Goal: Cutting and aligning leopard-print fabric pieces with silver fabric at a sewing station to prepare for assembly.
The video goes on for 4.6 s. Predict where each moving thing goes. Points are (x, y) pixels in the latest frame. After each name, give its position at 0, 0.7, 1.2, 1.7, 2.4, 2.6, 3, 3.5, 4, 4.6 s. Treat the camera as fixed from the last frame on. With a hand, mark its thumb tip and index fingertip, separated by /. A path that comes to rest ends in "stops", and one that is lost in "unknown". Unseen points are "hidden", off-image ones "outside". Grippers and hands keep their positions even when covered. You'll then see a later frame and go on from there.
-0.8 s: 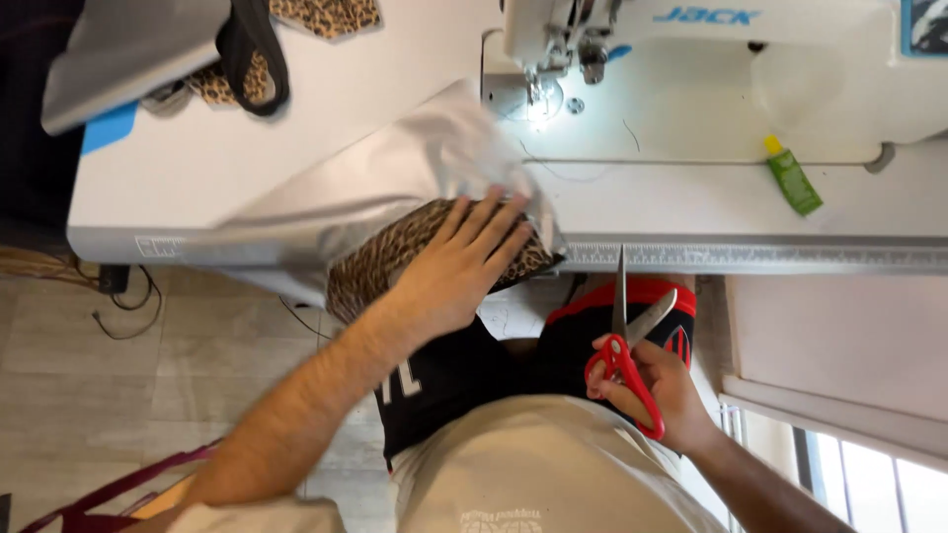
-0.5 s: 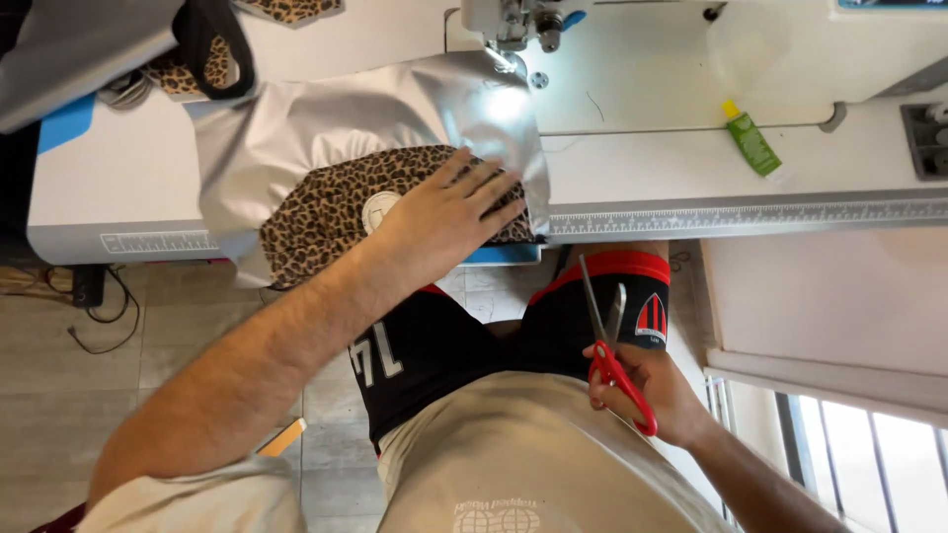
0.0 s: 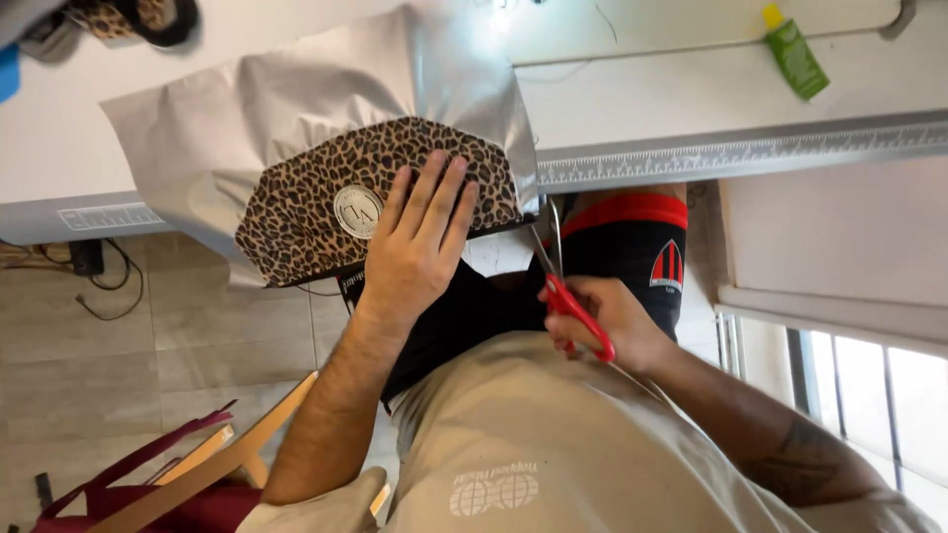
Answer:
leopard-print panel with silver lining: (353, 160) (388, 184) (375, 205) (367, 197) (398, 212) (394, 211) (399, 206) (395, 207) (389, 208) (401, 199)
red-handled scissors: (557, 284) (547, 264) (535, 278) (521, 289) (527, 288) (525, 291) (524, 287) (522, 293) (522, 295) (531, 299)
left hand: (460, 203)/(481, 183) (486, 262)/(490, 264) (454, 242)/(480, 226) (468, 256)/(438, 226) (476, 261)/(453, 229) (474, 259)/(447, 227) (478, 254)/(439, 215) (478, 253)/(437, 215) (478, 251)/(426, 212) (475, 245)/(434, 209)
right hand: (546, 333)/(541, 320) (536, 302)/(533, 293) (528, 316)/(527, 307) (511, 331)/(511, 314) (518, 321)/(516, 302) (513, 327)/(513, 308) (514, 319)/(515, 301) (512, 326)/(515, 314) (511, 326)/(511, 318) (517, 331)/(520, 320)

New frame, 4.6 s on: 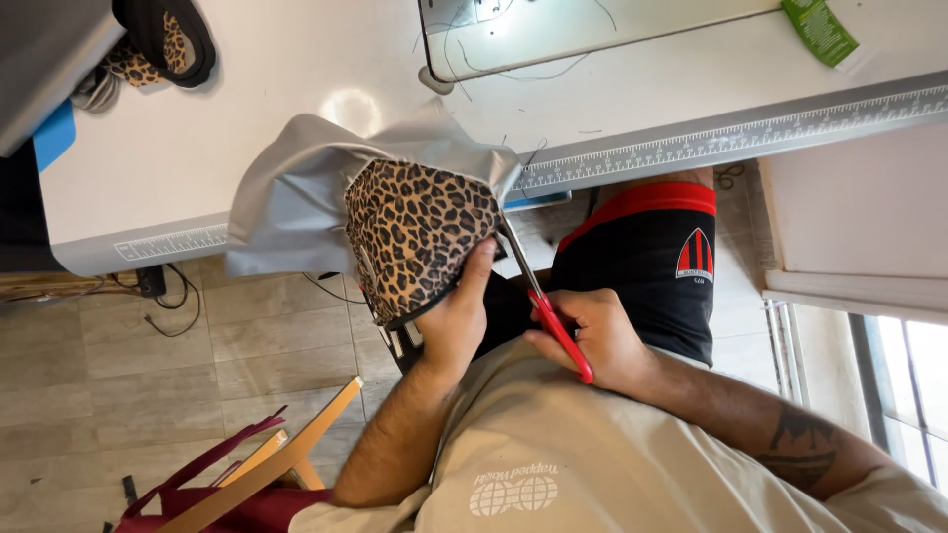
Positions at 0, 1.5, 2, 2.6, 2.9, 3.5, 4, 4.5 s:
leopard-print panel with silver lining: (403, 210) (390, 180) (339, 114) (345, 166) (387, 170) (395, 177) (381, 172) (373, 164)
red-handled scissors: (539, 299) (516, 247) (570, 311) (553, 303) (546, 272) (550, 278) (525, 249) (513, 233)
left hand: (478, 250)/(435, 217) (465, 253)/(431, 208) (453, 255)/(443, 255) (426, 236)/(387, 214) (462, 258)/(426, 230) (468, 263)/(431, 234) (461, 260)/(425, 231) (455, 253)/(418, 224)
right hand: (527, 332)/(530, 321) (499, 292)/(511, 282) (568, 349)/(572, 335) (557, 347)/(565, 346) (543, 315)/(553, 317) (553, 313)/(555, 311) (526, 283)/(528, 283) (515, 271)/(518, 269)

